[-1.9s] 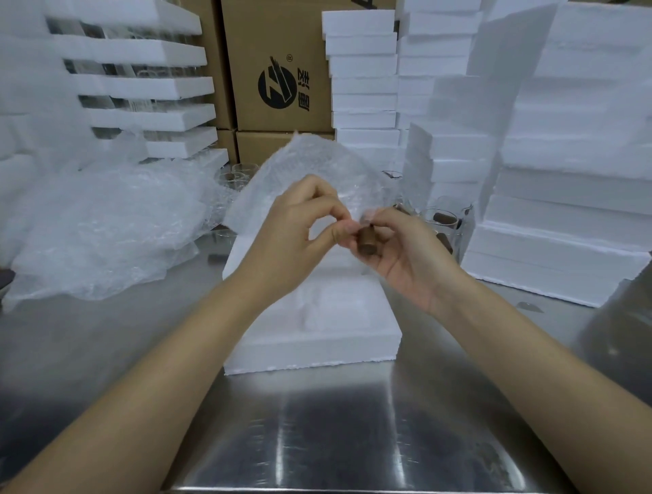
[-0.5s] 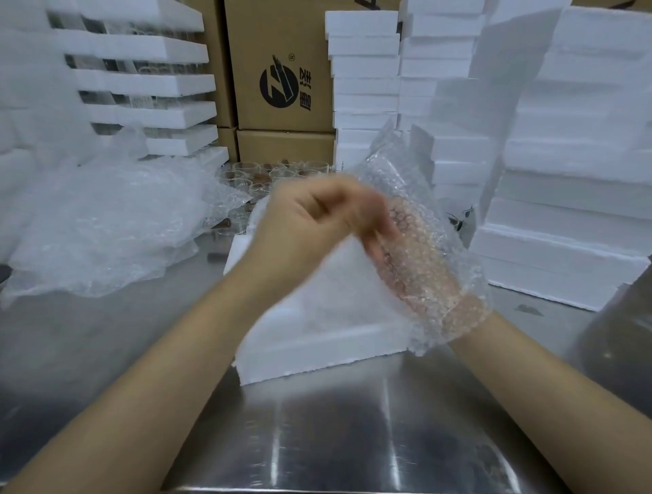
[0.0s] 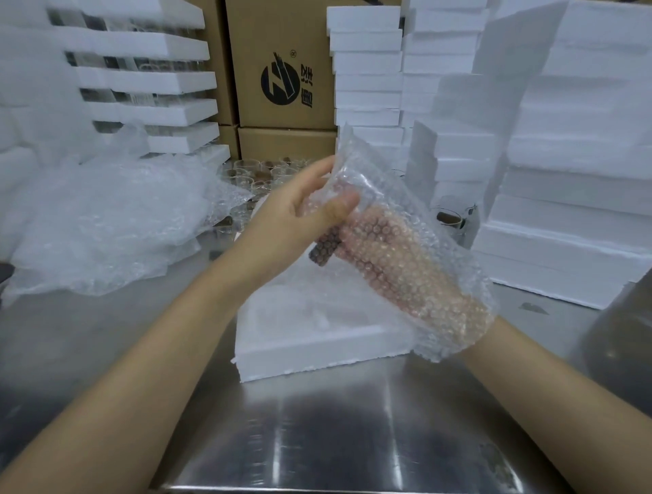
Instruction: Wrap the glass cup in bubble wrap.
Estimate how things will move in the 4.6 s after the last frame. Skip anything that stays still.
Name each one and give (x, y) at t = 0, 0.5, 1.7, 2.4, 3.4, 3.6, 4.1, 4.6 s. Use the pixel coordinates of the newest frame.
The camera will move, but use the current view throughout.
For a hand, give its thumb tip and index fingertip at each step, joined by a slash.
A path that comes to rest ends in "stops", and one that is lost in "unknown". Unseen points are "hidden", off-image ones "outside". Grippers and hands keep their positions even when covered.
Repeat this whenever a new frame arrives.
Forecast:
glass cup with wooden handle: (340, 216) (309, 179) (348, 220) (356, 231) (345, 205) (345, 213) (337, 225) (361, 228)
clear bubble wrap bag: (392, 255) (334, 192) (366, 204) (365, 231) (348, 209) (343, 207) (337, 224) (361, 226)
left hand: (356, 188)/(351, 154) (309, 159)/(286, 147) (376, 245)/(336, 196) (373, 237)/(344, 206) (360, 221)/(335, 180) (353, 221)/(345, 190) (346, 234)/(348, 198) (368, 237)/(365, 191)

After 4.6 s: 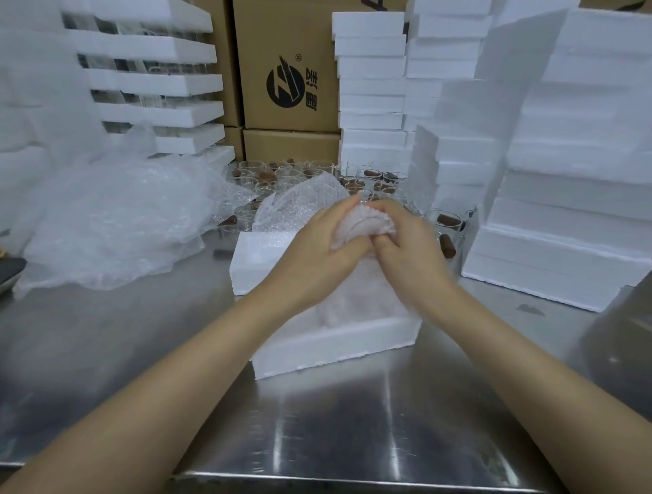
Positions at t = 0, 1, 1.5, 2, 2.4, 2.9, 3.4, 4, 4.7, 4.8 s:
glass cup with wooden handle: (362, 228) (361, 232) (362, 221) (333, 213) (341, 221) (339, 233) (336, 231) (349, 202) (359, 211) (356, 212)
clear bubble wrap bag: (362, 226) (362, 230) (362, 218) (331, 213) (338, 221) (332, 240) (328, 237) (345, 202) (355, 211) (352, 212)
left hand: (368, 237)/(366, 193) (335, 220)/(343, 217) (329, 214)/(339, 191) (304, 185)/(320, 189) (367, 240)/(353, 207) (348, 206)/(340, 216) (301, 168)/(333, 181) (265, 159)/(289, 165) (273, 240)/(271, 216) (265, 229)/(270, 218)
right hand: (378, 232)/(360, 203) (353, 223)/(352, 202) (349, 222)/(358, 220) (365, 208)/(361, 203) (369, 209)/(366, 223) (365, 212)/(361, 227) (366, 209)/(364, 222) (387, 191)/(383, 201) (397, 194)/(393, 206) (397, 196)/(394, 207)

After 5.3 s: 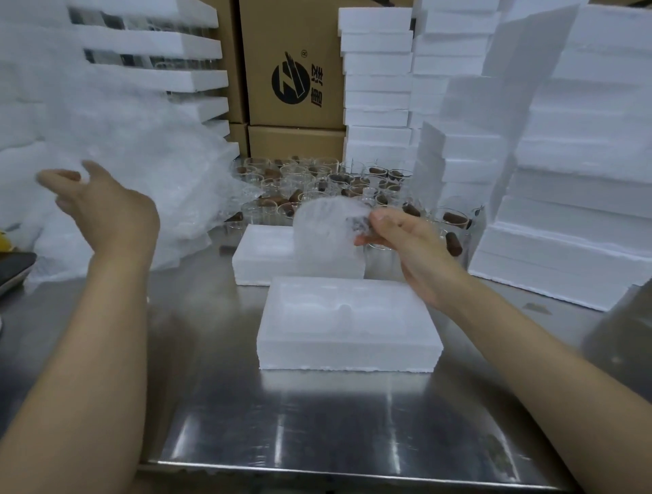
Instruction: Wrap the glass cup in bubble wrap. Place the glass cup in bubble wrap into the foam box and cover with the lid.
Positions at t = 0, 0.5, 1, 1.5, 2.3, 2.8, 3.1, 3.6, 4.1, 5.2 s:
glass cup with wooden handle: (333, 228) (352, 226) (336, 226) (324, 240) (333, 237) (329, 239) (329, 239) (329, 239) hidden hidden
clear bubble wrap bag: (329, 230) (348, 227) (333, 226) (322, 238) (331, 234) (323, 236) (323, 236) (323, 236) hidden hidden
clear bubble wrap bag: (132, 143) (147, 183) stops
white foam box base: (297, 256) (306, 254) (337, 262) (337, 262) (344, 260) (333, 266) stops
white foam box lid: (348, 323) (348, 323) (348, 323) (348, 323) (348, 323) (348, 323) (393, 343) (364, 181) (340, 218) (344, 229)
left hand: (113, 196)/(90, 169) (268, 227)/(255, 239) (340, 256)/(329, 178) (317, 253)/(308, 240) (337, 242)/(330, 223) (266, 176)/(289, 199) (248, 192)/(272, 207) (271, 144)/(323, 157) (285, 201)/(282, 218) (280, 210)/(271, 232)
right hand: (370, 213)/(356, 222) (388, 210)/(380, 223) (369, 207)/(357, 221) (342, 240)/(350, 258) (374, 271)/(382, 264) (390, 285)/(397, 287) (407, 323)/(416, 314) (433, 188)/(422, 180) (375, 250)/(363, 213) (372, 253)/(374, 225)

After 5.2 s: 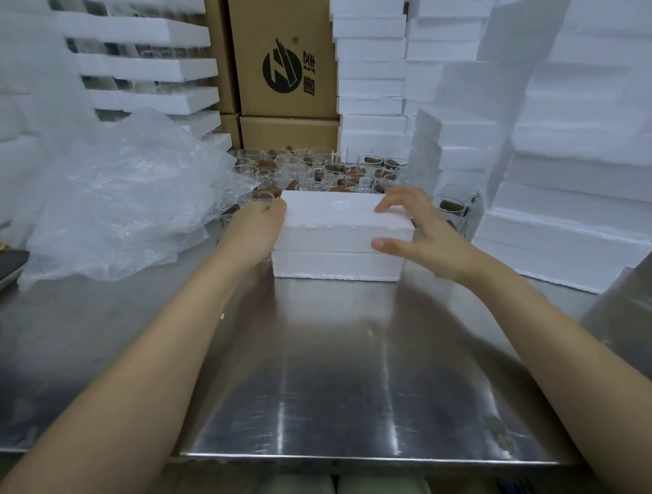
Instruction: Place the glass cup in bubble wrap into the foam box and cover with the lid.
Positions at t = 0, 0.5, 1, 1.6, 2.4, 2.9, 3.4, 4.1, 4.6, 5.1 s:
white foam box base: (337, 264) (337, 264) (339, 264) (354, 255) (462, 207) (643, 124) (612, 139) (600, 135) (583, 142) (583, 142)
white foam box lid: (343, 219) (345, 219) (344, 222) (356, 212) (441, 155) (647, 61) (624, 96) (611, 94) (604, 97) (604, 97)
left hand: (277, 201)/(268, 224) (316, 193)/(281, 237) (306, 202)/(263, 229) (312, 204)/(323, 221) (370, 150)/(394, 144) (588, 8)/(592, 39) (596, 45)/(549, 84) (569, 158)/(530, 100) (546, 208)/(462, 157) (527, 263)/(501, 190)
right hand: (371, 242)/(372, 214) (376, 246)/(384, 212) (379, 265)/(385, 210) (397, 258)/(399, 201) (539, 169)/(563, 89) outside outside (635, 162)/outside outside (607, 218)/(649, 188)

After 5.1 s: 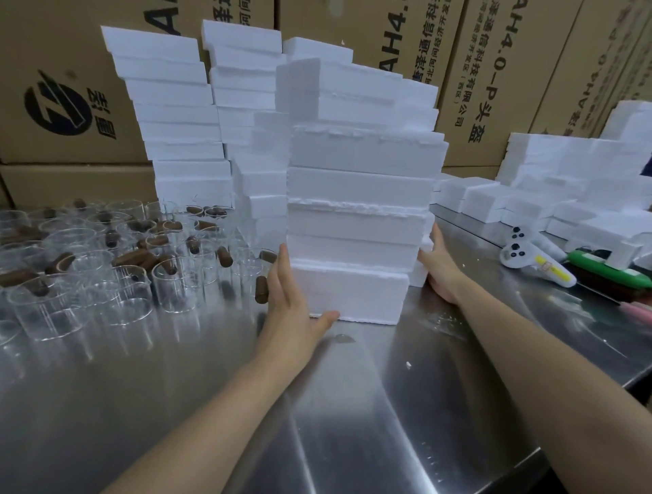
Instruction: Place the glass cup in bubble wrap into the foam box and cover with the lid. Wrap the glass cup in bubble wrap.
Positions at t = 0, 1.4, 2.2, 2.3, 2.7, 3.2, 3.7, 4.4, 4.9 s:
white foam box base: (361, 188) (380, 180) (421, 190) (423, 185) (425, 178) (415, 173) (423, 171) (417, 169) (383, 172)
white foam box lid: (365, 151) (384, 145) (427, 153) (427, 149) (430, 146) (421, 145) (429, 141) (421, 143) (388, 143)
stack of closed white foam boxes: (352, 263) (372, 245) (408, 252) (410, 247) (415, 236) (407, 224) (413, 226) (405, 225) (376, 228)
white foam tray: hidden (524, 238) (535, 260) (538, 260) (533, 268) (491, 269) (352, 286) (248, 263) (257, 267)
white foam tray: hidden (525, 277) (540, 305) (544, 304) (538, 313) (492, 313) (368, 341) (297, 322) (297, 322)
white foam tray: hidden (522, 308) (541, 341) (546, 340) (540, 351) (492, 345) (371, 389) (308, 382) (308, 382)
left hand: (336, 308)/(284, 248) (359, 289)/(347, 242) (375, 287)/(376, 246) (381, 285)/(383, 245) (386, 274)/(392, 232) (364, 260)/(375, 221) (288, 323)/(271, 257) (198, 297)/(172, 268) (207, 303)/(183, 271)
right hand: (395, 249)/(419, 218) (533, 316)/(577, 266) (575, 363)/(593, 295) (575, 364)/(594, 297) (575, 369)/(591, 297) (518, 364)/(545, 292) (402, 383)/(415, 290) (449, 228)/(432, 231) (408, 237)/(401, 237)

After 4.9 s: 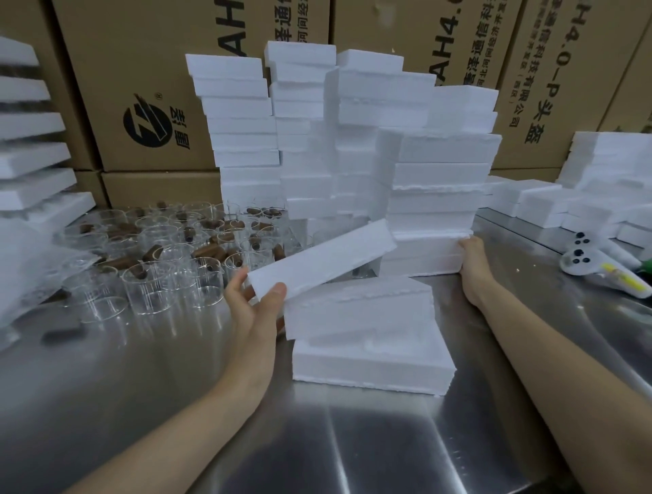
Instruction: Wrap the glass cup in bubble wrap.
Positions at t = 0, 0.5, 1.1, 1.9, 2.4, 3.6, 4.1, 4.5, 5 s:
white foam box base: (434, 175) (421, 175) stops
white foam box lid: (440, 147) (425, 147) stops
stack of closed white foam boxes: (426, 230) (408, 233) stops
white foam tray: (321, 260) (253, 239) (145, 323) (125, 423) (98, 385) (134, 385) stops
white foam tray: (359, 309) (359, 309) (353, 308) (291, 263) (261, 333) (248, 359) stops
glass cup with wooden handle: hidden hidden (296, 279) hidden hidden (302, 273) (207, 277) (210, 280) (211, 272)
left hand: (279, 288)/(255, 262) (221, 254)/(210, 244) (135, 285)/(112, 340) (107, 342)/(119, 364) (119, 368)/(104, 347) (149, 285)/(150, 303) (192, 283)/(199, 282) (199, 294)/(201, 283) (202, 307)/(193, 249)
right hand: (459, 239)/(451, 239) (446, 226)/(453, 209) (342, 330)/(349, 293) (307, 218)/(312, 180) (272, 277)/(265, 247) (331, 259)/(327, 265) (258, 274)/(246, 274) (261, 272)/(249, 271) (262, 274)/(244, 256)

